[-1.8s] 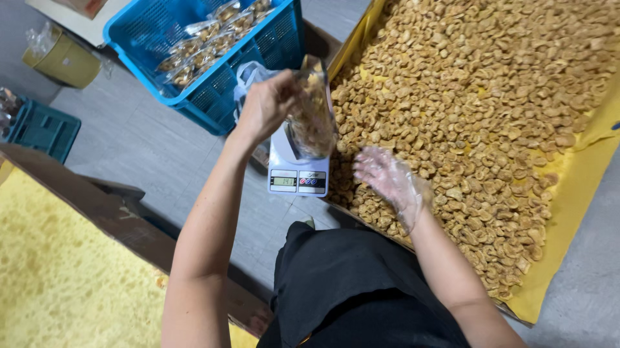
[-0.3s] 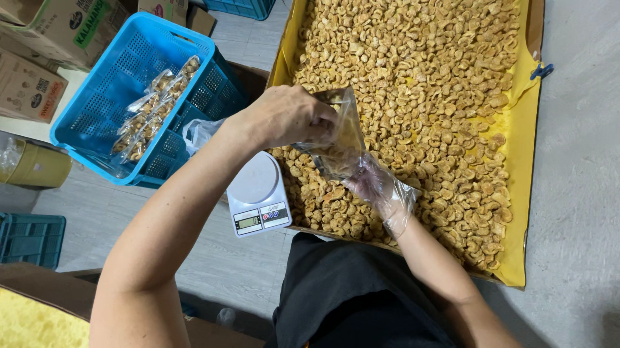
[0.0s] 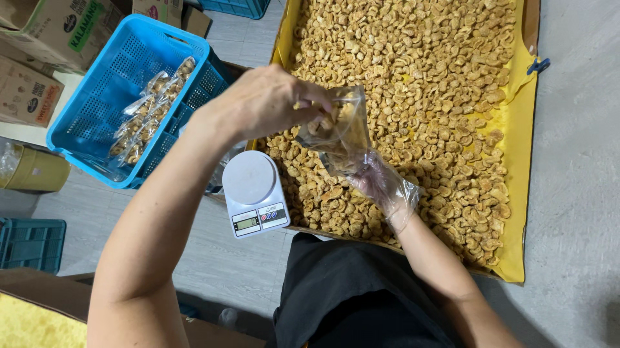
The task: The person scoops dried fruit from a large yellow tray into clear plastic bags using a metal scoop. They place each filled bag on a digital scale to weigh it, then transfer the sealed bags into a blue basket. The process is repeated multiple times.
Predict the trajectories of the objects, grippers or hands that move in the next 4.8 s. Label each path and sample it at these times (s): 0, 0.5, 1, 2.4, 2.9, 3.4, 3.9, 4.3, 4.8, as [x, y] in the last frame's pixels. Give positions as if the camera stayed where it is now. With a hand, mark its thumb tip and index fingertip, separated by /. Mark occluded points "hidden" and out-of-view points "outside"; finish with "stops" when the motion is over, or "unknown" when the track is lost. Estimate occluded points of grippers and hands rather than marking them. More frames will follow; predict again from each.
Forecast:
clear plastic pouch of dried fruit: [339, 133] [346, 133] [334, 192] [327, 187] [321, 180] [328, 160] [296, 141] [219, 7] [261, 17]
left hand: [316, 110]/[328, 106] [343, 145]/[339, 101] [329, 159]/[321, 154] [316, 142]/[323, 119] [328, 137]/[328, 126] [290, 127]/[272, 112] [273, 100]/[282, 104] outside [255, 8]/outside
right hand: [369, 153]/[352, 148] [363, 163]/[347, 148] [392, 166]/[371, 135] [345, 140]/[340, 130] [354, 116]/[343, 114] [351, 103]/[353, 107] [345, 63]/[327, 71] [334, 87]/[323, 92] [355, 115]/[347, 122]

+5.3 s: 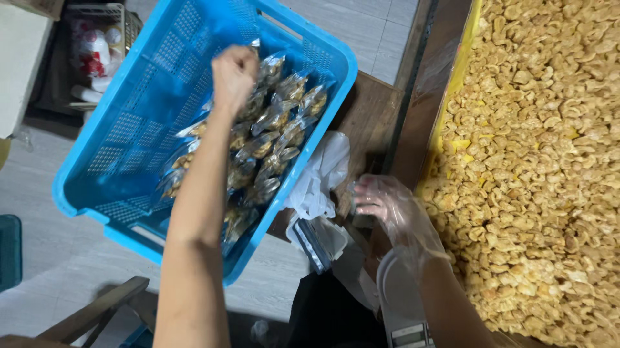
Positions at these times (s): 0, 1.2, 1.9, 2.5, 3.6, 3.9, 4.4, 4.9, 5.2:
clear plastic pouch of dried fruit: hidden [247, 229] outside outside outside outside outside outside outside
left hand: [252, 59]/[255, 62] [244, 242]/[239, 236] outside outside outside outside outside outside outside
right hand: [380, 184]/[367, 179] [289, 219]/[281, 215] outside outside outside outside outside outside outside

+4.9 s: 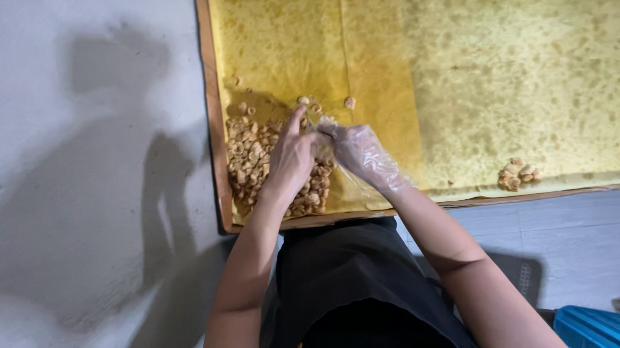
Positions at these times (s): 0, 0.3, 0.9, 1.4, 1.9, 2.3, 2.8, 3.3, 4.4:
clear plastic pouch of dried fruit: [322, 138] [271, 132] [248, 155] [262, 161] [276, 162] [310, 153] [318, 153] [276, 148] [289, 153]
left hand: [296, 151]/[318, 141] [256, 148]/[267, 119] [233, 170]/[240, 138] [249, 176]/[256, 150] [262, 175]/[263, 140] [313, 161]/[307, 138] [326, 170]/[305, 140] [279, 158]/[266, 133] [284, 161]/[273, 136]
right hand: [326, 134]/[321, 125] [305, 134]/[306, 106] [284, 184]/[267, 160] [301, 191]/[284, 167] [295, 196]/[295, 178] [351, 120]/[336, 108] [334, 121]/[337, 113] [313, 184]/[314, 181] [302, 197]/[322, 161]

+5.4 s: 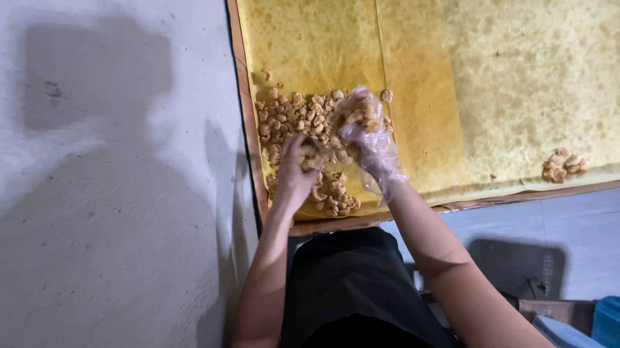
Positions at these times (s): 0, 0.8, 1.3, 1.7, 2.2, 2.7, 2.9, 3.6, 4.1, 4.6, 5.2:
clear plastic pouch of dried fruit: [313, 155] [338, 146] [319, 150] [306, 168] [288, 149] [289, 155] [296, 155] [349, 141] [344, 142] [323, 150] [322, 155]
left hand: [318, 166]/[306, 131] [337, 166]/[330, 135] [315, 162]/[307, 134] [303, 172]/[297, 141] [282, 167]/[275, 135] [284, 171]/[278, 140] [290, 170]/[283, 136] [352, 156]/[340, 122] [346, 157]/[348, 132] [318, 165]/[319, 135] [314, 169]/[313, 137]
right hand: [359, 121]/[341, 116] [359, 120]/[350, 110] [368, 127]/[361, 113] [358, 132]/[363, 118] [318, 158]/[313, 125] [334, 185]/[323, 162] [335, 175]/[329, 157] [382, 127]/[379, 116] [374, 127]/[369, 118] [406, 142]/[416, 136] [349, 164]/[350, 150]

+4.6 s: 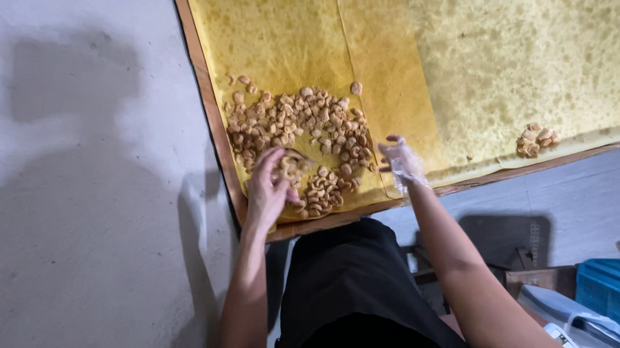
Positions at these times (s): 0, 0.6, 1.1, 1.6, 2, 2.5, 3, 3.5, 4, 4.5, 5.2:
clear plastic pouch of dried fruit: [290, 168] [288, 175] [309, 155] [294, 167] [293, 162] [449, 194] outside outside outside outside outside
left hand: [286, 184]/[283, 154] [282, 191]/[276, 158] [314, 173]/[303, 144] [288, 176]/[282, 146] [282, 172]/[285, 143] [444, 199]/[470, 188] outside outside outside outside outside
right hand: [376, 145]/[386, 137] [323, 174]/[322, 160] [320, 147]/[319, 132] [354, 149]/[353, 146] [363, 158]/[363, 156] [470, 214]/[474, 208] outside outside outside outside outside

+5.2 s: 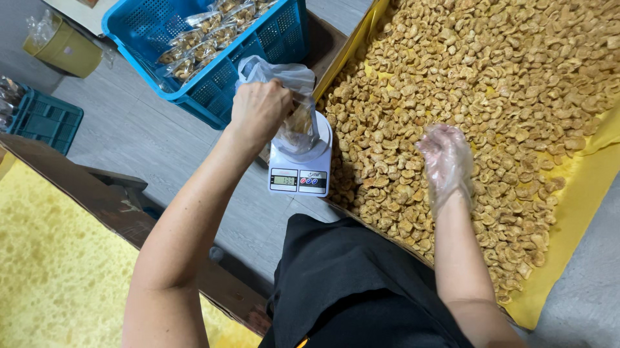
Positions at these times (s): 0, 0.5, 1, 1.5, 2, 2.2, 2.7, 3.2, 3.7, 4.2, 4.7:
clear plastic pouch of dried fruit: [297, 123] [304, 142] [305, 125] [295, 120] [296, 141] [302, 191] [303, 204] [314, 212] [305, 226] [241, 130] [221, 57]
left hand: [279, 100]/[276, 104] [324, 111]/[314, 84] [302, 117]/[287, 93] [306, 131]/[307, 84] [282, 113]/[278, 113] [292, 137]/[281, 139] [290, 157]/[287, 138] [292, 170]/[287, 165] [273, 180]/[266, 171] [212, 120]/[229, 99] [211, 56]/[217, 47]
right hand: [435, 131]/[436, 125] [430, 125]/[430, 121] [410, 109]/[411, 105] [443, 114]/[445, 108] [319, 107]/[314, 87] [309, 140]/[303, 121] [317, 151]/[309, 146] [329, 158]/[323, 151] [317, 171]/[312, 167] [308, 98]/[299, 96] [284, 90]/[282, 88]

